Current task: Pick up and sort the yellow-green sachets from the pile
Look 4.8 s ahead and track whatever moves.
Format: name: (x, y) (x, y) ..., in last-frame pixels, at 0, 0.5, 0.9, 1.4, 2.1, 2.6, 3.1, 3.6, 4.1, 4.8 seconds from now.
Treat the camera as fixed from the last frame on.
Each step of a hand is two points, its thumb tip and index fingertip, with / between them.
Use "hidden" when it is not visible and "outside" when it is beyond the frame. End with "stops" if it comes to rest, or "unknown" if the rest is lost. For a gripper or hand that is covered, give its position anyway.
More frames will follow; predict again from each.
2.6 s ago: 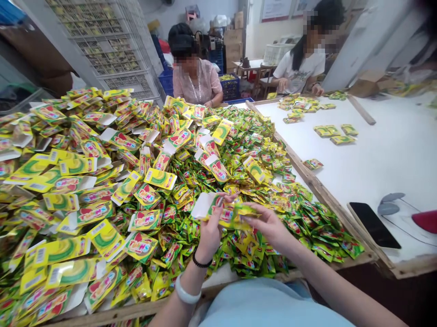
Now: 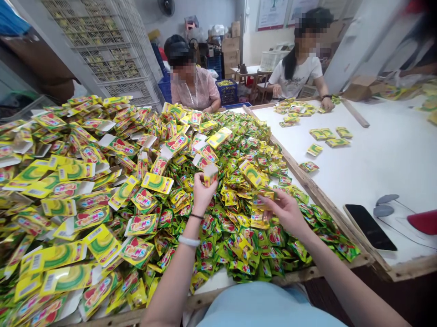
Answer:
yellow printed carton: (210, 175) (228, 232) (235, 247) (238, 251) (243, 259) (309, 143) (336, 145) stops
bunch of yellow-green sachets: (263, 199) (233, 222) (244, 237) (247, 244) hidden hidden hidden hidden hidden hidden
bunch of yellow-green sachets: hidden hidden hidden hidden hidden hidden (263, 215) (251, 234) (243, 224) (280, 196)
left hand: (216, 181)/(206, 174) (246, 245)/(242, 227) (252, 274)/(246, 263) (248, 275)/(251, 239) (257, 287)/(256, 244) (210, 233)/(223, 212) (234, 250)/(235, 233) (243, 237)/(249, 230) (235, 221)/(241, 218) (250, 170)/(244, 166)
right hand: (264, 201)/(263, 196) (240, 227)/(231, 230) (248, 241)/(252, 248) (249, 247)/(243, 249) (257, 257)/(256, 277) (296, 178)/(299, 163) (272, 217)/(265, 212) (259, 240)/(263, 242) (255, 221)/(257, 225) (280, 198)/(277, 192)

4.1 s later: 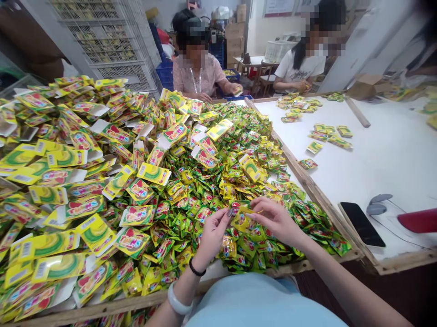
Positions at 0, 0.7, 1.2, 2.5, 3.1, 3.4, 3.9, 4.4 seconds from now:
yellow printed carton: (251, 169) (251, 165) (219, 196) (227, 246) (225, 256) (232, 255) (311, 141) (311, 141)
bunch of yellow-green sachets: (241, 218) (279, 191) (236, 203) (240, 234) hidden hidden hidden hidden
left hand: (233, 215)/(239, 212) (250, 164)/(244, 160) (224, 189)/(231, 187) (246, 280)/(243, 256) (244, 287)/(241, 276) (260, 297)/(261, 233) (206, 226)/(214, 215) (216, 208)/(222, 211)
right hand: (254, 215)/(255, 219) (279, 193)/(276, 187) (244, 219)/(237, 217) (254, 239)/(247, 241) (249, 254)/(243, 266) (249, 263)/(247, 276) (243, 208)/(249, 209) (238, 213)/(233, 217)

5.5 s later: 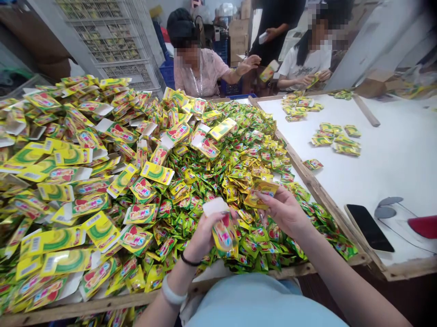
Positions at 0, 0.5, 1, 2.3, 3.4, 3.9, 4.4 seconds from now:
yellow printed carton: (223, 229) (236, 241) (234, 260) (292, 161) (299, 177) stops
yellow printed carton: (207, 146) (207, 146) (207, 146) (207, 146) (204, 147) (202, 192) (230, 251)
bunch of yellow-green sachets: (263, 193) (247, 238) (248, 240) hidden hidden hidden hidden
bunch of yellow-green sachets: hidden hidden hidden hidden (248, 192) (252, 194) (237, 227)
left hand: (225, 213)/(231, 208) (248, 259)/(241, 222) (254, 272)/(254, 228) (229, 218)/(223, 214) (211, 155)/(205, 154) (211, 179)/(212, 178) (239, 237)/(240, 217)
right hand: (260, 199)/(256, 191) (251, 248)/(238, 239) (256, 244)/(250, 236) (260, 194)/(262, 186) (248, 192)/(245, 190) (253, 193)/(248, 189) (239, 234)/(234, 233)

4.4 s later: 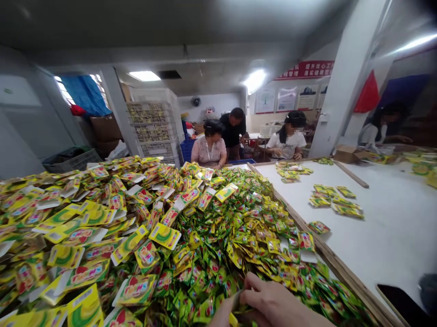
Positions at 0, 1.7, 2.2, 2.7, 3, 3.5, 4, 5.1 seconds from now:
yellow printed carton: (165, 236) (165, 236) (165, 236) (165, 236) (165, 236) (165, 236) (165, 236) (235, 321)
bunch of yellow-green sachets: hidden hidden (251, 250) (253, 260) (247, 285) (237, 290) (246, 279) hidden
right hand: (248, 315)/(242, 314) (271, 244)/(272, 240) (257, 251)/(254, 248) (264, 267)/(263, 269) (259, 285)/(257, 288) (250, 288)/(247, 293) (245, 283)/(245, 285) (253, 316)/(241, 315)

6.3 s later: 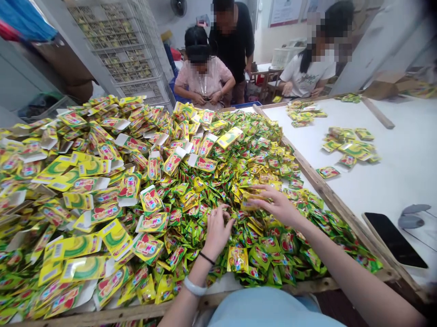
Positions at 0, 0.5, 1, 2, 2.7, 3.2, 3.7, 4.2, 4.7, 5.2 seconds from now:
yellow printed carton: (151, 199) (151, 199) (127, 188) (236, 248) (315, 168) hidden hidden hidden hidden hidden
yellow printed carton: (229, 137) (229, 137) (229, 137) (229, 137) (229, 137) (229, 137) (229, 137) (237, 134) (244, 217) (248, 233)
bunch of yellow-green sachets: (249, 200) (244, 229) (256, 223) (248, 238) hidden hidden hidden hidden hidden hidden
bunch of yellow-green sachets: hidden hidden hidden hidden hidden (246, 209) (250, 194) (289, 197) (257, 202) (259, 228)
left hand: (231, 219)/(229, 207) (239, 231)/(231, 210) (153, 192)/(131, 197) (255, 269)/(254, 240) (229, 274)/(247, 255) (238, 223)/(228, 210) (243, 208)/(240, 198) (245, 137)/(235, 128) (267, 235)/(256, 223) (269, 263)/(270, 227)
right hand: (256, 201)/(251, 202) (246, 228)/(243, 216) (256, 225)/(254, 222) (258, 242)/(252, 233) (284, 212)/(282, 204) (265, 206)/(267, 210) (255, 205)/(257, 197) (289, 206)/(285, 203) (262, 206)/(255, 201) (268, 231)/(262, 235)

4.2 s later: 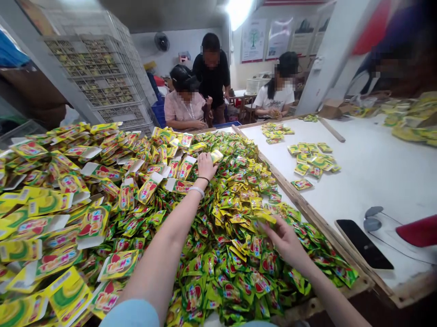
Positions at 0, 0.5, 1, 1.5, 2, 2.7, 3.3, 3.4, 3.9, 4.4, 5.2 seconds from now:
yellow printed carton: (214, 157) (219, 248) (224, 266) hidden hidden hidden hidden hidden hidden hidden hidden
yellow printed carton: (180, 186) (180, 186) (180, 186) (180, 186) (180, 186) (180, 186) (180, 186) (180, 186) (187, 197) (216, 255) (272, 203)
bunch of yellow-green sachets: (264, 218) (228, 231) (235, 258) hidden hidden hidden hidden hidden hidden hidden hidden
bunch of yellow-green sachets: hidden hidden hidden hidden hidden (232, 214) (231, 216) (241, 214) (263, 222) (229, 243) hidden
left hand: (222, 159)/(213, 152) (242, 265)/(233, 252) (247, 299)/(248, 253) (201, 205)/(203, 202) (206, 217)/(210, 212) (222, 212)/(225, 212) (223, 217)/(224, 214) (203, 204)/(203, 204) (192, 191)/(191, 189) (237, 269)/(235, 249) (193, 233)/(195, 222)
right hand: (264, 228)/(262, 224) (233, 234)/(225, 230) (243, 261)/(239, 265) (270, 191)/(268, 184) (233, 209)/(226, 204) (244, 217)/(243, 219) (231, 219)/(232, 211) (235, 216)/(237, 212) (257, 227)/(256, 218) (229, 249)/(222, 247) (277, 210)/(273, 209)

